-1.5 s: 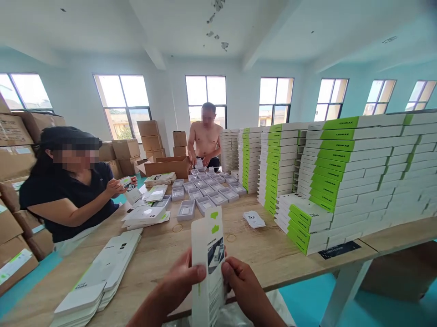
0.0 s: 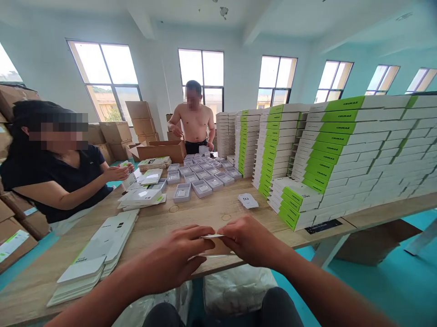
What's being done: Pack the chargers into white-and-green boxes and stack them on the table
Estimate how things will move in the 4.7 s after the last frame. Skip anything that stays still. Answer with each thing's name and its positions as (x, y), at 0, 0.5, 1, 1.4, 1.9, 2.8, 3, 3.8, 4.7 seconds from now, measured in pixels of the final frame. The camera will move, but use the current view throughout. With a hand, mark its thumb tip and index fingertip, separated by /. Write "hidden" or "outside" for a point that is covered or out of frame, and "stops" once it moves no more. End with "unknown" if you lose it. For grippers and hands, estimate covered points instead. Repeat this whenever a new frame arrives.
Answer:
white-and-green charger box: (215, 245) (209, 239) (207, 241) (207, 245) (204, 235) (204, 231) (186, 202) (195, 205) (180, 200)
left hand: (202, 253)/(219, 254) (198, 248)/(220, 232) (198, 254)/(206, 244) (199, 256)/(205, 248) (189, 246)/(195, 235) (200, 225)/(205, 215) (191, 208)/(187, 205) (189, 213)/(191, 204) (176, 206)/(174, 197)
right hand: (221, 237)/(227, 254) (220, 243)/(215, 242) (217, 236)/(220, 238) (216, 240)/(214, 245) (218, 243)/(211, 229) (229, 208)/(229, 204) (242, 205)/(244, 202) (241, 198)/(246, 202) (199, 202)/(196, 204)

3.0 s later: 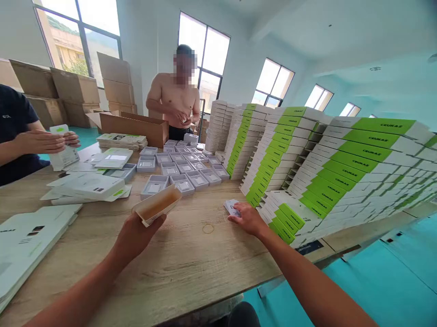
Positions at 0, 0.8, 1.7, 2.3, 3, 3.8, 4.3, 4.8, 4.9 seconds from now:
white-and-green charger box: (157, 205) (163, 212) (139, 202) (121, 196) (155, 218) outside outside outside outside
plastic tray with charger: (154, 185) (154, 185) (154, 185) (147, 185) (187, 225) hidden hidden hidden hidden
left hand: (163, 215)/(158, 208) (160, 223)/(164, 210) (141, 211)/(140, 197) (130, 206)/(124, 192) (150, 219)/(154, 206) (157, 304)/(153, 254) outside/(165, 289) (152, 319)/(169, 295) (147, 316)/(166, 296)
right hand: (229, 216)/(232, 211) (229, 206)/(233, 211) (176, 208)/(172, 209) (158, 190)/(138, 182) (194, 237)/(199, 204) (202, 285)/(217, 237) unknown

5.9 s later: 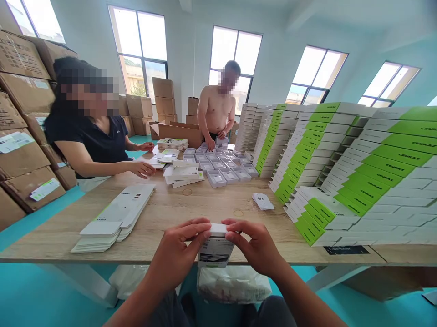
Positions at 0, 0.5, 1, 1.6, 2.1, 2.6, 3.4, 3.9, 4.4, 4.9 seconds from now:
white-and-green charger box: (216, 245) (214, 243) (277, 218) (326, 197) stops
white-and-green charger box: hidden (192, 183) (192, 183) (192, 183) (198, 186) (234, 197) (213, 179) (207, 180) (207, 183) (209, 183)
small white instruction card: hidden hidden hidden (263, 200) (263, 200) (263, 200) (260, 198) (254, 189) (257, 188) (220, 193)
left hand: (209, 231)/(215, 228) (206, 246)/(209, 229) (239, 256)/(253, 247) (184, 244)/(191, 235) (197, 195)/(194, 182) (211, 199)/(217, 198) (205, 193)/(201, 186) (203, 191)/(202, 185) (205, 193)/(204, 185) (203, 195)/(206, 186)
right hand: (227, 236)/(225, 234) (229, 243)/(224, 241) (288, 240)/(291, 215) (254, 240)/(252, 229) (230, 243)/(225, 240) (233, 209)/(229, 195) (258, 199)/(259, 204) (261, 189)/(260, 193) (262, 193)/(261, 198) (225, 190)/(225, 198)

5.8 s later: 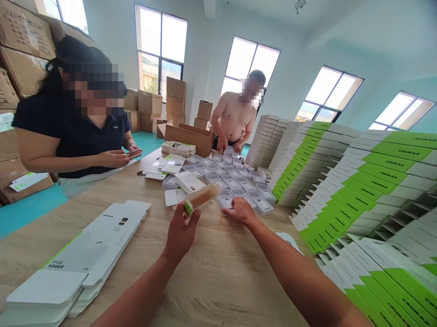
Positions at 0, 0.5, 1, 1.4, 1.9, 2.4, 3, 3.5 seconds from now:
white-and-green charger box: (201, 198) (208, 211) (219, 231) (226, 238) (240, 258) outside outside outside
plastic tray with charger: (227, 204) (243, 270) (202, 317) (271, 302) (254, 267) hidden hidden hidden
left hand: (199, 209)/(195, 202) (201, 219)/(197, 207) (212, 241)/(216, 223) (218, 245)/(224, 229) (232, 281)/(242, 260) outside outside outside
right hand: (225, 209)/(230, 207) (240, 281)/(244, 267) outside/(202, 274) outside/(272, 274) outside/(309, 278) outside outside outside

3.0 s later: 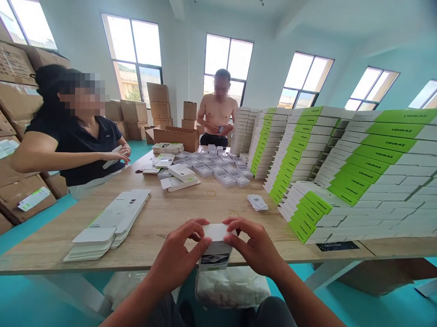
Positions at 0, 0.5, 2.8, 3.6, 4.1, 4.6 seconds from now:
white-and-green charger box: (216, 246) (216, 244) (323, 189) stops
white-and-green charger box: (182, 173) (182, 173) (179, 164) (201, 212) (203, 213) (181, 191)
small white instruction card: (257, 203) (257, 203) (257, 203) (252, 194) (220, 206) hidden
left hand: (207, 237)/(205, 236) (209, 231)/(212, 229) (203, 163)/(198, 165) (189, 222)/(202, 195) (195, 220)/(207, 191) (187, 198)/(191, 191)
right hand: (226, 237)/(227, 235) (227, 234)/(226, 234) (245, 238)/(241, 237) (257, 195)/(256, 196) (216, 199)/(219, 194) (223, 190)/(219, 185)

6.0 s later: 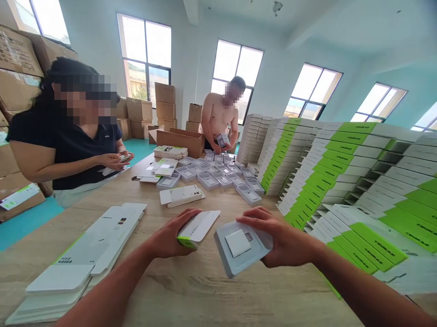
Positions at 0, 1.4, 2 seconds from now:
white-and-green charger box: (199, 228) (228, 311) outside
left hand: (193, 249)/(202, 212) (210, 313)/(220, 290) outside/(216, 324)
right hand: (263, 254)/(235, 218) (245, 316)/(241, 292) outside

